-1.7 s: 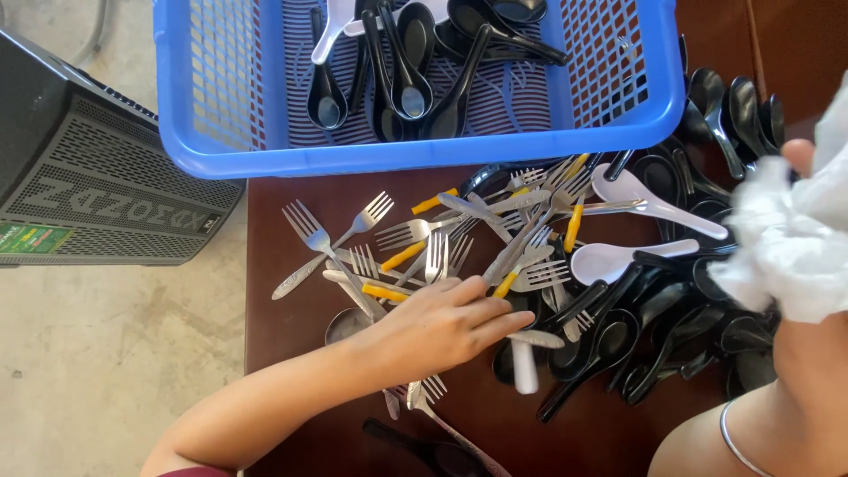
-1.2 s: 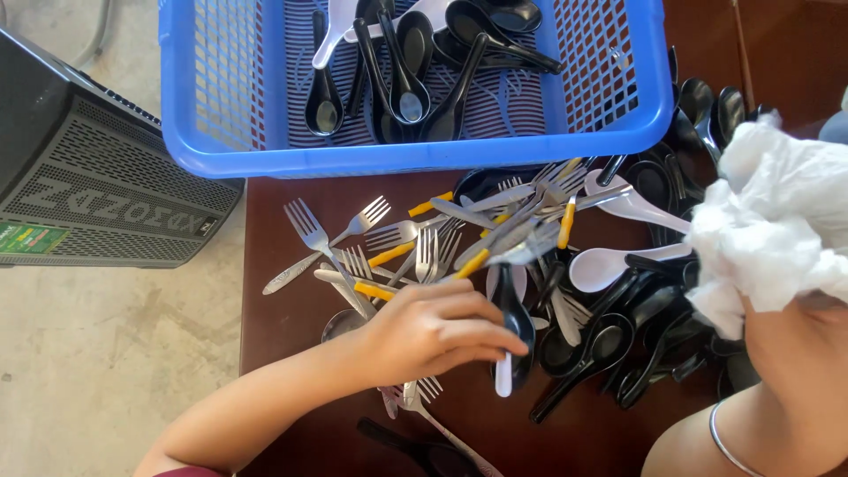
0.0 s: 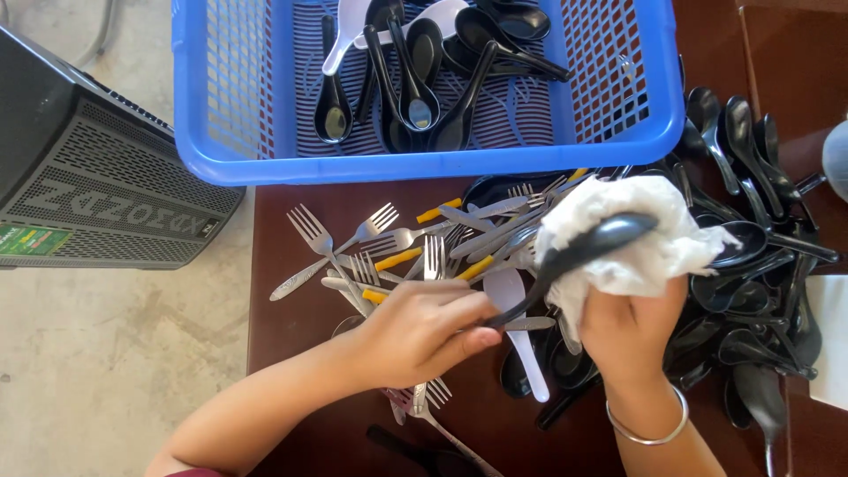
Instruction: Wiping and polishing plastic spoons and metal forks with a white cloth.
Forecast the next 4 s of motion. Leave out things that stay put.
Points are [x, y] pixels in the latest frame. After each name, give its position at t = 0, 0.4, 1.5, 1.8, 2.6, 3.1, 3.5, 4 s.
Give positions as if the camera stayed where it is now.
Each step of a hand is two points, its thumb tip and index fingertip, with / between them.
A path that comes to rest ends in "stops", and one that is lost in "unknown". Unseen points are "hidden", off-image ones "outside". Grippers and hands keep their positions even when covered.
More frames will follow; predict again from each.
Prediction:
white cloth: [623, 238] [526, 295] [544, 333] [551, 297] [767, 402] [847, 442] [774, 335] [753, 275]
black plastic soup spoon: [580, 257] [539, 232] [545, 370] [581, 291] [273, 10] [531, 115] stops
white plastic soup spoon: [653, 208] [653, 208] [653, 208] [653, 208] [653, 208] [653, 208] [653, 208] [670, 195]
pile of metal forks: [437, 258] [437, 258] [437, 258] [437, 258] [437, 258] [437, 258] [455, 276] [495, 281]
pile of black plastic spoons: [735, 272] [735, 272] [735, 272] [735, 272] [735, 272] [735, 272] [744, 265] [733, 246]
white plastic soup spoon: [627, 268] [627, 268] [627, 268] [627, 268] [627, 268] [627, 268] [665, 269] [643, 265]
white plastic soup spoon: [514, 325] [514, 325] [514, 325] [514, 325] [514, 325] [514, 325] [514, 325] [534, 323]
left hand: [497, 347]/[490, 322] [479, 323]/[476, 308] [493, 393]/[480, 321] [474, 302]/[482, 273] [307, 124]/[327, 94] [324, 365]/[305, 216] [376, 371]/[354, 231] [437, 350]/[438, 220]
right hand: [608, 258]/[595, 232] [519, 325]/[526, 291] [527, 367]/[518, 314] [538, 325]/[550, 272] unknown

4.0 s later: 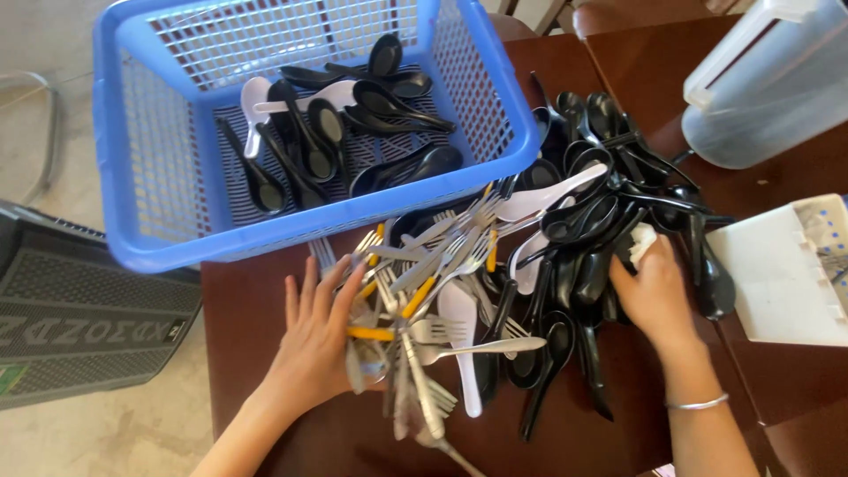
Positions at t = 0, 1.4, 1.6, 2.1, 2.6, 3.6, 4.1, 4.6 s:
white cloth: [643, 244] [704, 212] [677, 206] [612, 215] [645, 204] [507, 198] [523, 224] [523, 227]
black plastic soup spoon: hidden [706, 240] [692, 213] [543, 209] [571, 188] [492, 173] [569, 148] [455, 208]
white plastic soup spoon: [546, 196] [525, 190] stops
pile of metal forks: [417, 305] [346, 283] stops
pile of black plastic spoons: [603, 225] [613, 151] stops
right hand: [612, 259]/[629, 238] [731, 212]/[728, 236] [715, 213]/[696, 223] [563, 242]/[570, 201] [555, 219]/[576, 197] [514, 216]/[510, 186] [542, 199]/[507, 182] [544, 246]/[538, 215]

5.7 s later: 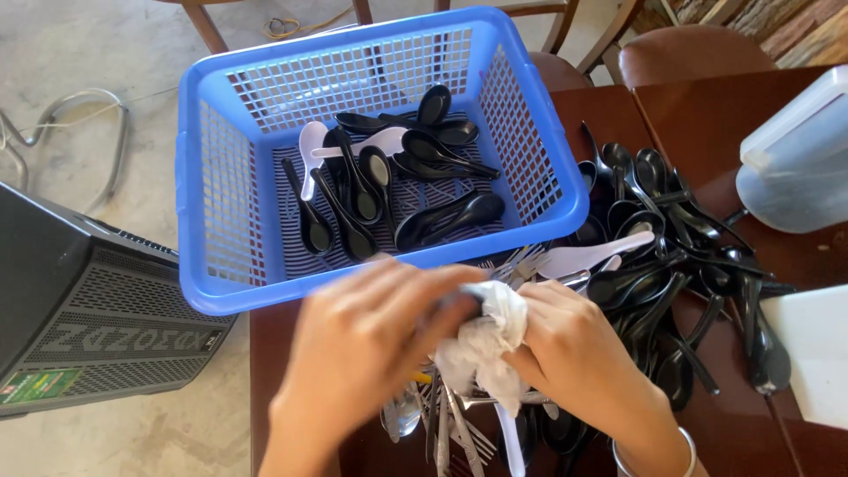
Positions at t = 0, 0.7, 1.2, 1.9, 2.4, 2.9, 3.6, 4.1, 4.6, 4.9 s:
white cloth: [485, 342] [783, 188] [622, 228] [779, 308] [627, 361] [550, 320] [522, 274] [680, 157] [664, 222] [655, 284]
black plastic soup spoon: [457, 305] [336, 173] [324, 192] stops
white plastic soup spoon: [586, 256] [586, 256] [586, 256] [654, 231] [481, 287] [508, 280] [516, 357] [665, 291] [641, 349] [589, 398]
left hand: [469, 314]/[467, 269] [329, 199]/[309, 165] [413, 227]/[416, 208] [492, 281]/[508, 252] [492, 265]/[490, 210] [569, 349]/[520, 224] [491, 317]/[485, 248] unknown
right hand: [499, 348]/[505, 319] [737, 238]/[729, 202] [628, 251]/[632, 227] [699, 286]/[690, 282] [551, 405]/[534, 367] [551, 319]/[562, 279] [512, 319]/[523, 272] [641, 299]/[637, 288] [698, 315]/[667, 290] [704, 339]/[681, 292]

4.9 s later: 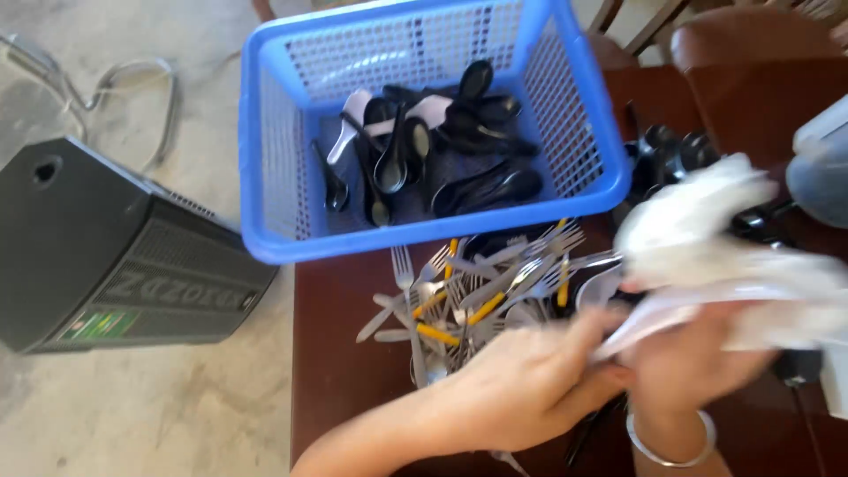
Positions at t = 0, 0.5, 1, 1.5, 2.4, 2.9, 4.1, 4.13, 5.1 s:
white cloth: [716, 252] [613, 204] [656, 150] [615, 188] [541, 233] [556, 234] [583, 235] [582, 234] [710, 200]
white plastic soup spoon: [669, 311] [597, 223] [560, 159] [565, 187] [600, 213] [600, 217] [590, 225] [590, 227] [464, 201]
left hand: [629, 391]/[615, 308] [558, 280]/[532, 308] [519, 205]/[524, 214] [527, 241]/[530, 247] [548, 261]/[541, 252] [545, 270]/[537, 262] [518, 250]/[502, 195] [513, 245]/[501, 189] [453, 198]/[445, 174]
right hand: [763, 305]/[741, 262] [582, 237]/[568, 206] [751, 169]/[646, 106] [621, 237]/[582, 166] [564, 235]/[543, 228] [573, 236]/[563, 202] [551, 245]/[562, 215] [555, 246]/[569, 217] [687, 218]/[719, 205]

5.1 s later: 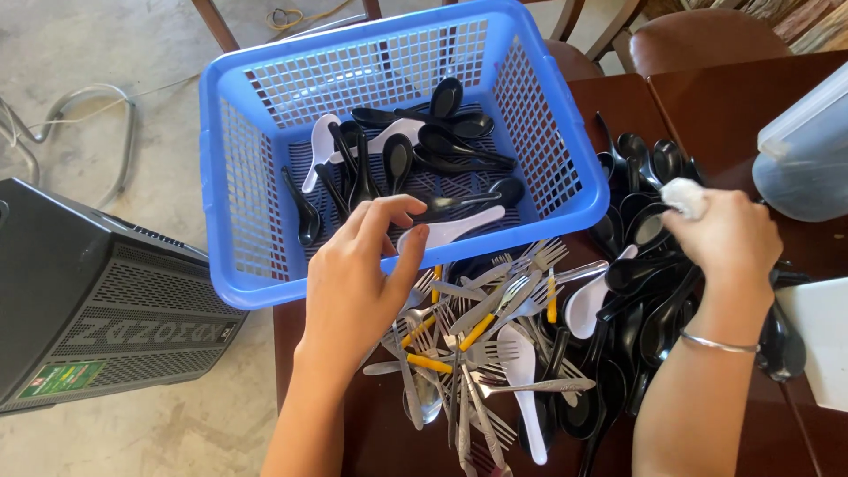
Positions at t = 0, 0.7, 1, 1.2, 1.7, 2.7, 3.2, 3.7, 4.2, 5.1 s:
white cloth: [684, 199] [644, 262] [669, 221] [616, 230] [605, 242] [770, 240] [494, 328] [696, 245] [604, 243] [457, 338]
black plastic soup spoon: hidden [560, 306] [553, 285] [557, 285] [555, 296] [667, 257] [443, 331] [589, 247] [597, 291] [400, 297]
left hand: [424, 231]/[413, 205] [545, 318]/[548, 246] [526, 297]/[547, 242] [523, 295]/[545, 249] [523, 310]/[544, 265] [543, 335]/[507, 326] [423, 335]/[391, 320] [510, 312]/[497, 287] [602, 416]/[551, 366] [389, 276]/[404, 247]
right hand: [664, 218]/[693, 202] [587, 237]/[602, 216] [718, 245]/[660, 177] [683, 262]/[591, 170] [591, 293]/[585, 170] [743, 248]/[703, 219] [527, 334]/[507, 297] [635, 229]/[652, 208] [623, 253]/[580, 251] [462, 342]/[464, 307]

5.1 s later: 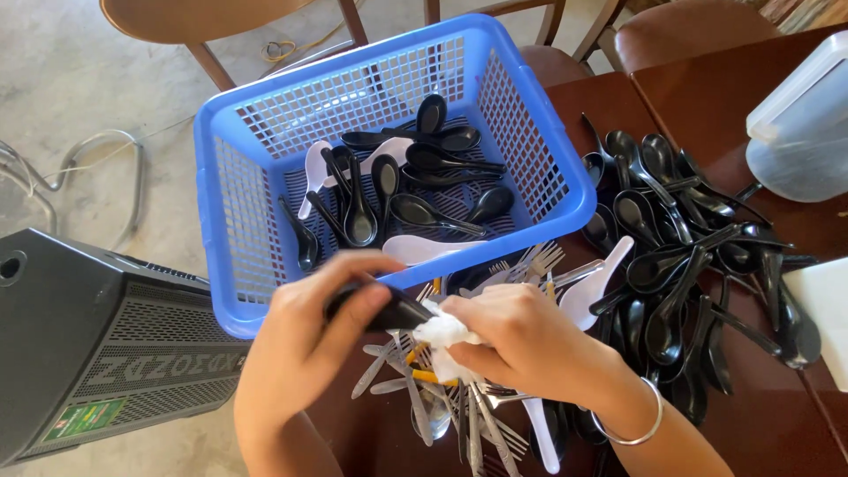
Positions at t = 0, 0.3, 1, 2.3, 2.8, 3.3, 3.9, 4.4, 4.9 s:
white cloth: [448, 342] [581, 253] [605, 193] [527, 263] [549, 220] [512, 246] [622, 213] [568, 242] [529, 232]
black plastic soup spoon: [391, 307] [296, 233] [423, 198] stops
black plastic soup spoon: hidden hidden hidden [516, 268] [541, 245] [536, 271] [606, 208] [578, 197] [487, 231]
left hand: [373, 287]/[386, 259] [256, 228]/[270, 221] [353, 234]/[348, 203] [514, 279]/[502, 281] [519, 297]/[505, 252] [498, 292]/[496, 287] [504, 291]/[520, 273] [472, 285]/[469, 269] [436, 284]/[436, 257]
right hand: [453, 345]/[452, 311] [588, 265]/[589, 252] [587, 210]/[606, 196] [525, 298]/[501, 218] [544, 244]/[524, 205] [501, 323]/[490, 251] [629, 214]/[610, 189] [584, 217]/[541, 199] [550, 230]/[521, 184]

